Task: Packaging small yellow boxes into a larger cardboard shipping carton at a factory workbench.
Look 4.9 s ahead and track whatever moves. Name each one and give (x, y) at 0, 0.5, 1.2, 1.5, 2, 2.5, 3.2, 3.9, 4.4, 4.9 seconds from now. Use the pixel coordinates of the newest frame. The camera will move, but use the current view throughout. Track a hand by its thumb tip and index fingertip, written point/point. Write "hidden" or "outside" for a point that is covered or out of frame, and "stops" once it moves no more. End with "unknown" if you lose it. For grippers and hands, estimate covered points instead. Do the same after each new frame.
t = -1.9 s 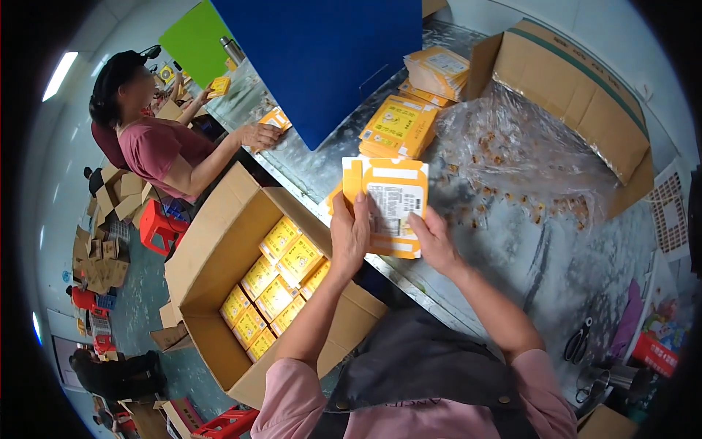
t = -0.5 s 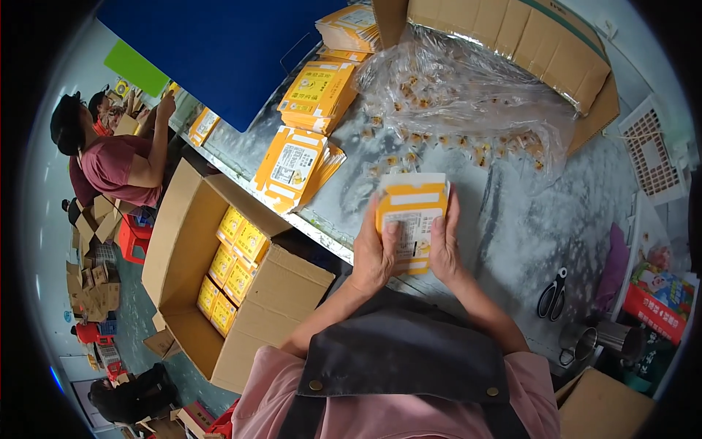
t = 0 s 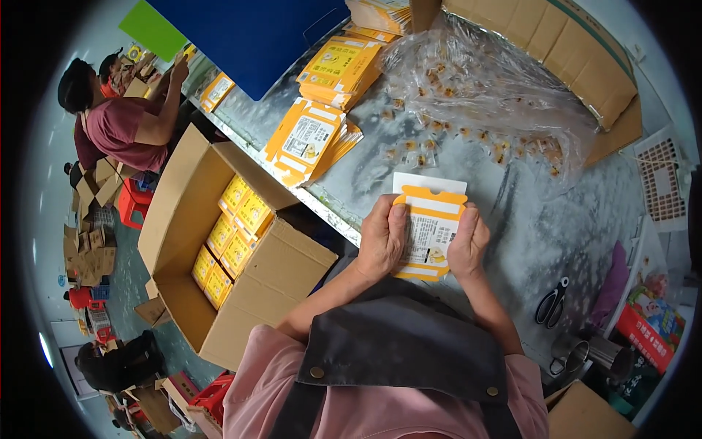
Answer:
small yellow box: (428, 230) (420, 236) (416, 226) (391, 215) (346, 223) (370, 195) (370, 204) (371, 211) (371, 236) (372, 237)
bunch of wrapped candies: hidden hidden hidden hidden hidden (480, 220) (463, 229) (453, 229) (458, 222) (454, 212)
left hand: (399, 206)/(402, 205) (391, 205)/(388, 186) (412, 215)/(379, 180) (363, 205)/(339, 185) (329, 245)/(309, 216) (357, 254)/(381, 192) (358, 252)/(388, 193) (350, 246)/(392, 191) (356, 274)/(375, 205) (363, 271)/(368, 203)
right hand: (468, 209)/(446, 206) (453, 208)/(447, 188) (430, 211)/(446, 187) (419, 185)/(424, 166) (429, 191)/(431, 169) (481, 172)/(483, 158) (455, 155)/(455, 138) (444, 190)/(432, 178) (486, 254)/(499, 217) (464, 258)/(476, 238)

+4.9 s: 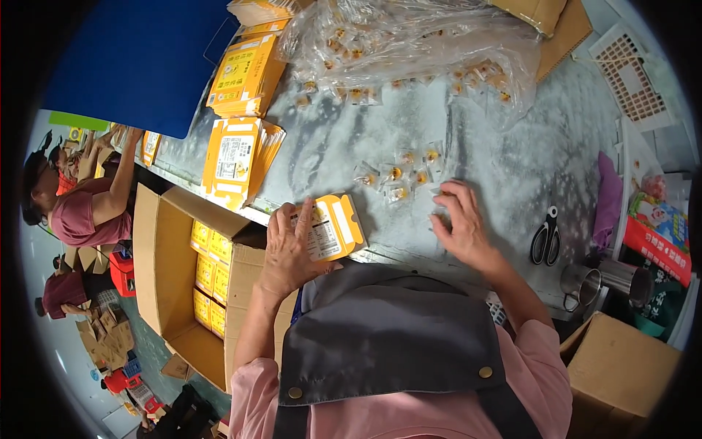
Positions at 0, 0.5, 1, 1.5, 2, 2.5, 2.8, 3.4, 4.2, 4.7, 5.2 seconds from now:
small yellow box: (326, 229) (330, 195) (355, 193) (355, 193) (348, 192) (349, 187) (345, 188) (381, 162) (373, 205) (379, 213) (367, 213)
bunch of wrapped candies: (404, 176) (396, 188) (411, 191) (395, 182) (385, 186) hidden hidden hidden hidden hidden hidden
left hand: (332, 266)/(308, 198) (333, 235)/(316, 163) (352, 232)/(346, 156) (359, 232)/(338, 160) (353, 231)/(326, 163) (354, 224)/(325, 158) (351, 224)/(323, 158) (390, 210)/(321, 157) (322, 188)/(320, 177) (353, 197)/(345, 204) (349, 204)/(318, 190)
right hand: (432, 219)/(437, 195) (406, 212)/(398, 158) (420, 217)/(420, 168) (402, 190)/(397, 173) (384, 185)/(381, 178) (384, 169)/(373, 159) (398, 190)/(389, 180) (401, 180)/(430, 136) (415, 174)/(405, 159) (398, 172)/(400, 184) (393, 189)/(396, 184)

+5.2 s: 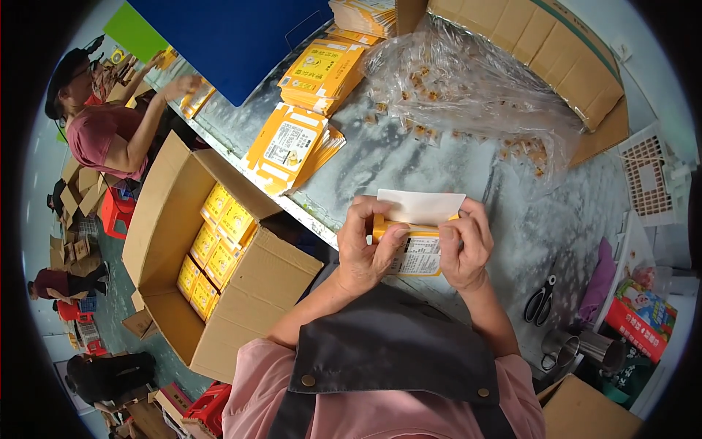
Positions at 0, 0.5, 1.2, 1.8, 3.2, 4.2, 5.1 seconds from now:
small yellow box: (416, 238) (409, 233) (423, 206) (281, 223) (247, 238) stops
small yellow box: (286, 146) (286, 146) (286, 146) (286, 146) (291, 147) (401, 194) (422, 233)
left hand: (406, 226)/(385, 205) (418, 243)/(346, 185) (341, 235)/(336, 182) (265, 271)/(229, 205) (280, 143)/(271, 136) (376, 194)/(363, 166) (396, 211)/(391, 193)
right hand: (446, 225)/(449, 222) (424, 243)/(447, 202) (406, 183)/(365, 204) (305, 208)/(291, 231) (318, 152)/(320, 158) (422, 208)/(442, 174) (462, 208)/(443, 208)

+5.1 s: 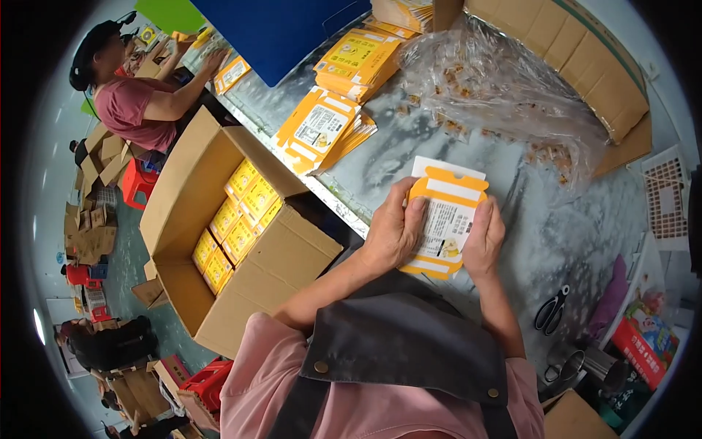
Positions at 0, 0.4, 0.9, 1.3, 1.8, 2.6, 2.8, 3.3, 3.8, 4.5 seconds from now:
small yellow box: (444, 222) (437, 225) (435, 231) (425, 198) (414, 183) (415, 209) (409, 211) (388, 215) (381, 212) (382, 211)
bunch of wrapped candies: hidden hidden (552, 155) (552, 155) (557, 159) (481, 192) (481, 192) (481, 192) (481, 192) (448, 208)
left hand: (421, 199)/(417, 181) (401, 190)/(408, 186) (421, 208)/(416, 200) (392, 190)/(374, 167) (388, 230)/(391, 177) (396, 247)/(412, 197) (391, 245)/(405, 194) (376, 251)/(385, 196) (372, 249)/(377, 195) (376, 248)/(376, 195)
right hand: (485, 202)/(467, 201) (470, 202)/(466, 186) (463, 204)/(463, 198) (462, 195)/(470, 172) (543, 141)/(552, 142) (549, 186)/(548, 176) (538, 230)/(539, 220) (459, 230)/(471, 212) (472, 230)/(476, 213) (433, 211)/(432, 195)

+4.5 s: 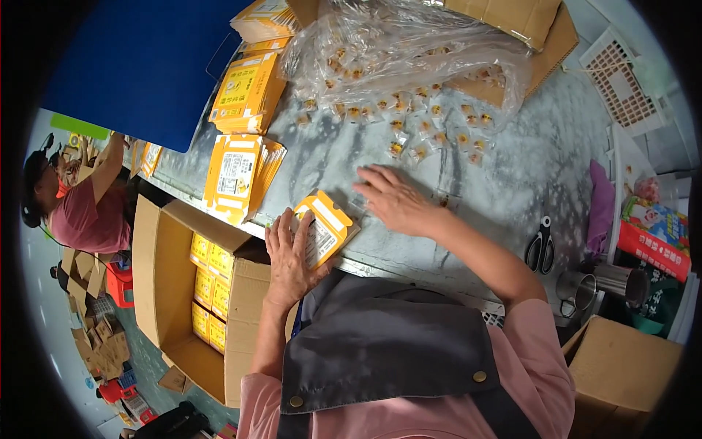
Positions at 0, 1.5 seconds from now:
bunch of wrapped candies: (384, 195) (396, 226)
right hand: (371, 205)/(364, 189) (395, 246)/(379, 191)

